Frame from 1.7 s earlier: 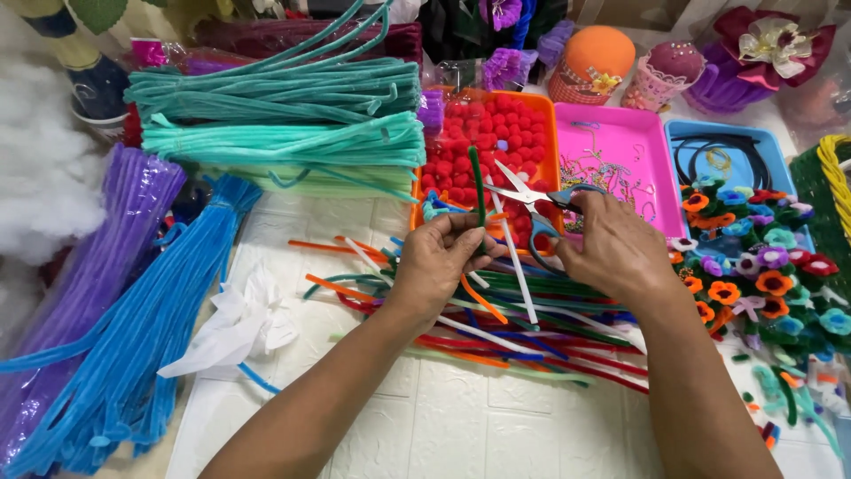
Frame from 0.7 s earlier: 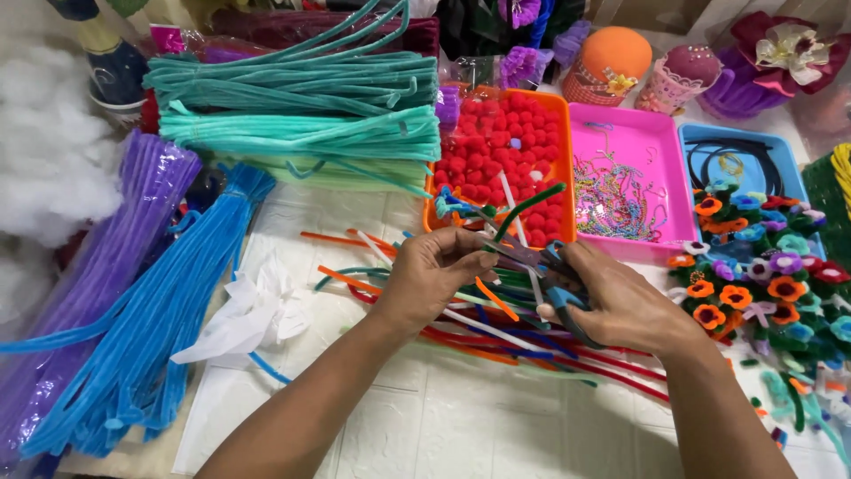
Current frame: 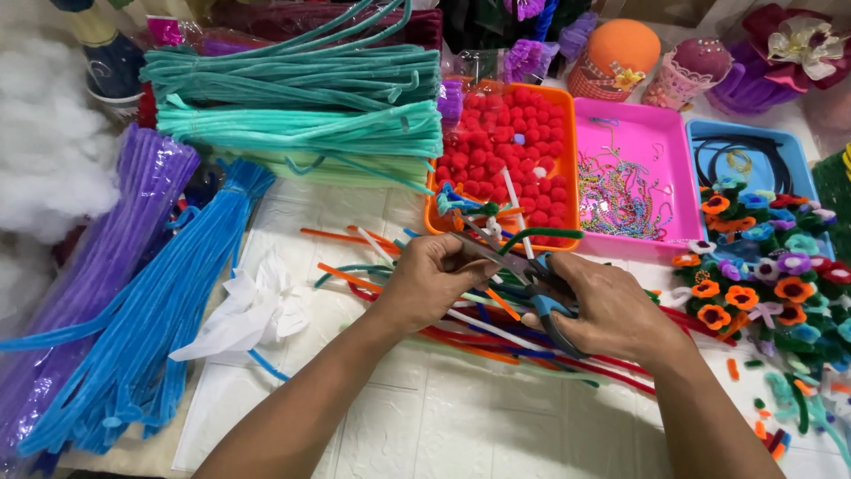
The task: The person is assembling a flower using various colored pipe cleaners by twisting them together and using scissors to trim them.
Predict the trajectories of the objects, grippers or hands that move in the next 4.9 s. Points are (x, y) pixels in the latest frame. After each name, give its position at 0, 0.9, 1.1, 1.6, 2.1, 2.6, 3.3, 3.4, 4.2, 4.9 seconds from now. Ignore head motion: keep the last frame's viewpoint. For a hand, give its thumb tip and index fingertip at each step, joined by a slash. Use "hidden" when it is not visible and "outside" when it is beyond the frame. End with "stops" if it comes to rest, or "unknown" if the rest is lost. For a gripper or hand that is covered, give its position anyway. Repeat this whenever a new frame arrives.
blue-handled scissors: (525, 271) (524, 271) (534, 271) (564, 200) (551, 197) stops
short dark green pipe cleaner: (500, 253) (486, 239) (485, 250) (482, 245) (492, 254) (502, 265) (493, 253) (499, 251) (518, 254) (537, 243)
longer dark green pipe cleaner piece: (540, 233) (502, 187) (525, 217) stops
left hand: (497, 270)/(496, 260) (489, 263)/(490, 253) (485, 260)/(487, 247) (484, 259)/(484, 245) (489, 264)/(491, 253) (498, 275)/(501, 263) (482, 257)/(487, 257) (492, 257)/(499, 255) (511, 246)/(502, 256) (522, 240)/(529, 241)
right hand: (532, 315)/(555, 296) (525, 306)/(554, 302) (528, 299)/(553, 298) (574, 236)/(603, 240) (564, 233)/(607, 231) (524, 270)/(509, 267) (504, 256)/(506, 261) (532, 231)/(513, 273) (534, 251)/(526, 270) (552, 238)/(536, 249)

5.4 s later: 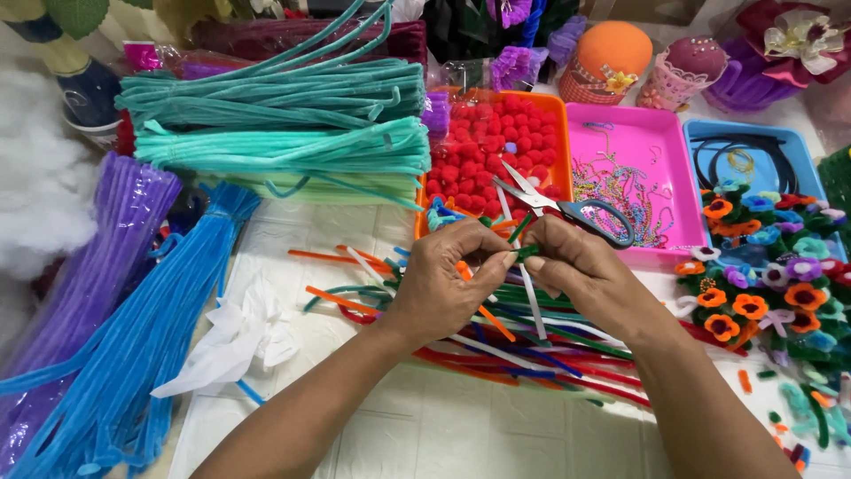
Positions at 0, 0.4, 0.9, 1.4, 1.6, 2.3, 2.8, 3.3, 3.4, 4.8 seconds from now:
short dark green pipe cleaner: (525, 253) (525, 245) (516, 253) (512, 265) (510, 270) (496, 287) (499, 290) (509, 267) stops
left hand: (512, 253)/(516, 257) (507, 245)/(518, 247) (502, 250)/(511, 249) (504, 263)/(508, 263) (504, 270)/(504, 267) (489, 282)/(499, 286) (491, 286)/(497, 290) (495, 263)/(497, 263) (493, 260)/(498, 258) (500, 259)/(499, 273)
right hand: (529, 258)/(520, 264) (534, 249)/(521, 255) (528, 256)/(520, 261) (526, 267)/(513, 273) (520, 272)/(513, 279) (515, 291)/(508, 292) (519, 293)/(510, 293) (516, 274)/(513, 273) (517, 265)/(509, 269) (510, 262)/(519, 267)

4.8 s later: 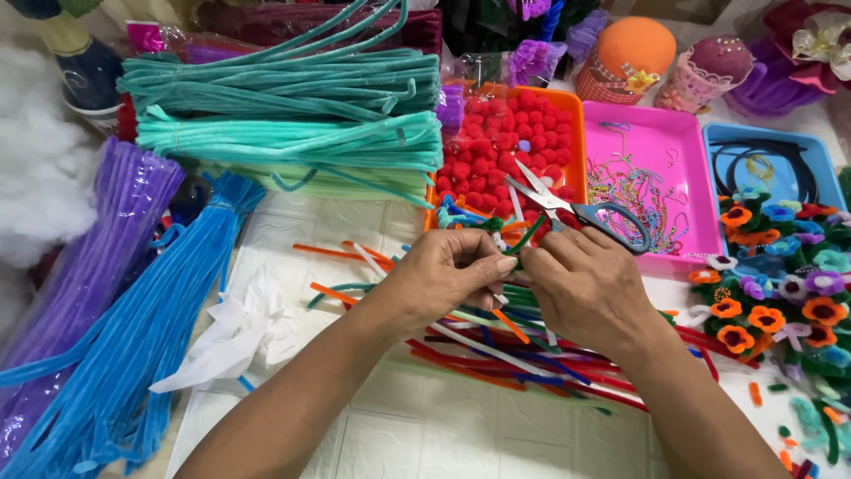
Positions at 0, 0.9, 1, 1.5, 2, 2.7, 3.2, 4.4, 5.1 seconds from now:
short dark green pipe cleaner: (517, 265) (524, 276) (522, 278) (527, 281) (526, 281) (525, 280) (527, 293) (551, 239) hidden
left hand: (512, 263)/(510, 277) (512, 274)/(513, 280) (512, 276)/(515, 282) (518, 285)/(522, 286) (513, 286)/(518, 286) (510, 280)/(515, 288) (514, 292)/(521, 296) (495, 237)/(504, 220) (488, 248)/(489, 240)
right hand: (521, 266)/(530, 272) (539, 270)/(527, 297) (537, 274)/(521, 297) (543, 274)/(528, 295) (543, 275)/(534, 294) (539, 283)/(528, 280) (543, 282)/(539, 309) (573, 239)/(556, 258) (538, 232)/(531, 214)

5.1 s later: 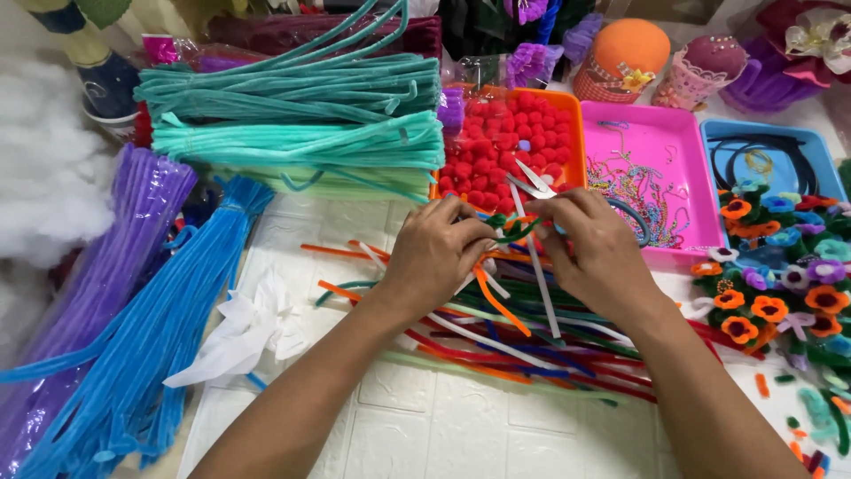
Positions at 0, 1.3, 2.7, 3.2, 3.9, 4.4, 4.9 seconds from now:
short dark green pipe cleaner: hidden (525, 242) (522, 250) (499, 256) (501, 262) (503, 250) (496, 223)
longer dark green pipe cleaner piece: (521, 233) (510, 241) (509, 250) (496, 260) (502, 271) (506, 266) (507, 253)
left hand: (489, 243)/(490, 236) (490, 246)/(502, 240) (492, 261)/(495, 253) (498, 241)/(503, 231) (506, 245)/(508, 243) (505, 249)/(506, 243) (506, 242)/(506, 237)
right hand: (538, 226)/(530, 209) (540, 247)/(539, 263) (540, 249)/(538, 265) (510, 264)/(510, 284) (510, 263)/(508, 294) (514, 254)/(514, 290) (510, 260)/(509, 248)

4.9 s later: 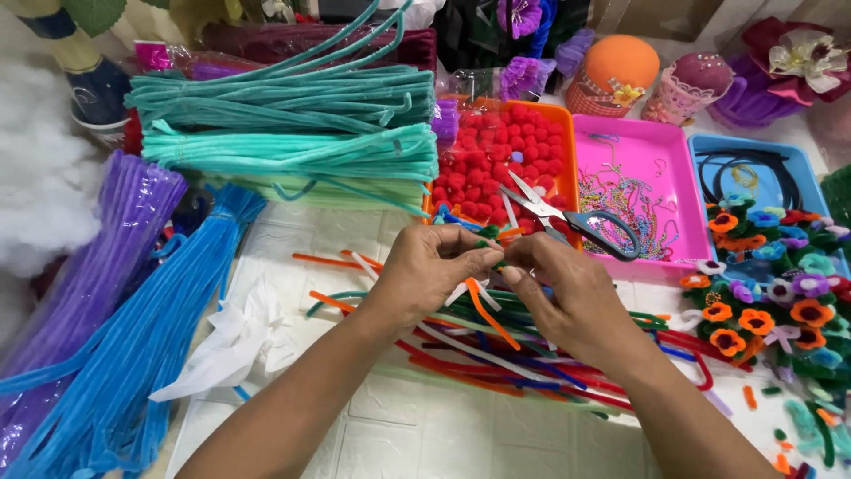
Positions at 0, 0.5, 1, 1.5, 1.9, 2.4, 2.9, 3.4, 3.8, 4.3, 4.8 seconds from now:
short dark green pipe cleaner: (489, 234) (491, 235) (488, 238) (492, 234) (495, 235) (501, 253) (514, 262) (516, 261) (514, 260) (510, 258) (483, 228)
left hand: (499, 253)/(499, 248) (505, 249)/(505, 242) (496, 249)/(499, 239) (499, 243)/(499, 239) (498, 249)/(501, 241) (487, 257)/(499, 246) (496, 269)/(507, 261) (503, 267)/(508, 262) (507, 264)/(510, 262) (508, 265)/(509, 261) (492, 234)/(494, 231)
right hand: (503, 271)/(502, 259) (504, 265)/(504, 271) (509, 266)/(513, 273) (517, 269)/(517, 272) (515, 270)/(512, 275) (519, 269)/(515, 290) (533, 256)/(526, 280) (522, 275)/(519, 262) (523, 271)/(519, 252) (525, 266)/(521, 261) (501, 275)/(501, 282)

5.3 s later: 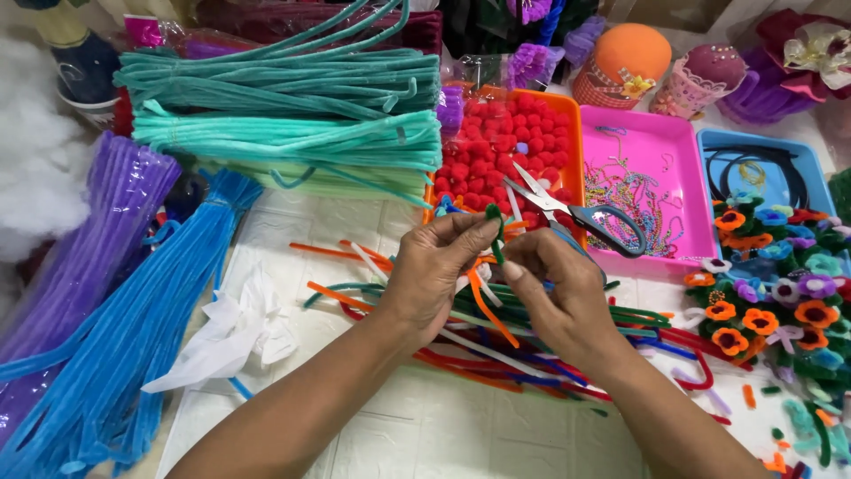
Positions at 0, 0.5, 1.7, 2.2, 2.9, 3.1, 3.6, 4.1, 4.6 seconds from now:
short dark green pipe cleaner: (493, 217) (527, 253) (534, 267) (527, 263) (541, 290) (541, 287) (536, 267) (534, 275) (506, 286)
longer dark green pipe cleaner piece: (497, 250) (510, 294) (512, 307) (507, 308) (512, 328) (513, 327) (527, 276) (522, 301) (492, 331)
left hand: (503, 222)/(500, 219) (529, 265)/(525, 259) (526, 281)/(532, 279) (521, 281)/(525, 282) (541, 305)/(533, 316) (538, 303)/(541, 300) (533, 284)/(535, 266) (532, 286)/(535, 277) (511, 303)/(511, 291)
right hand: (510, 260)/(502, 257) (539, 253)/(526, 251) (546, 260)/(541, 261) (545, 258)/(531, 259) (554, 275)/(549, 278) (558, 271)/(552, 282) (555, 250)/(545, 259) (549, 259)/(544, 271) (520, 276)/(509, 281)

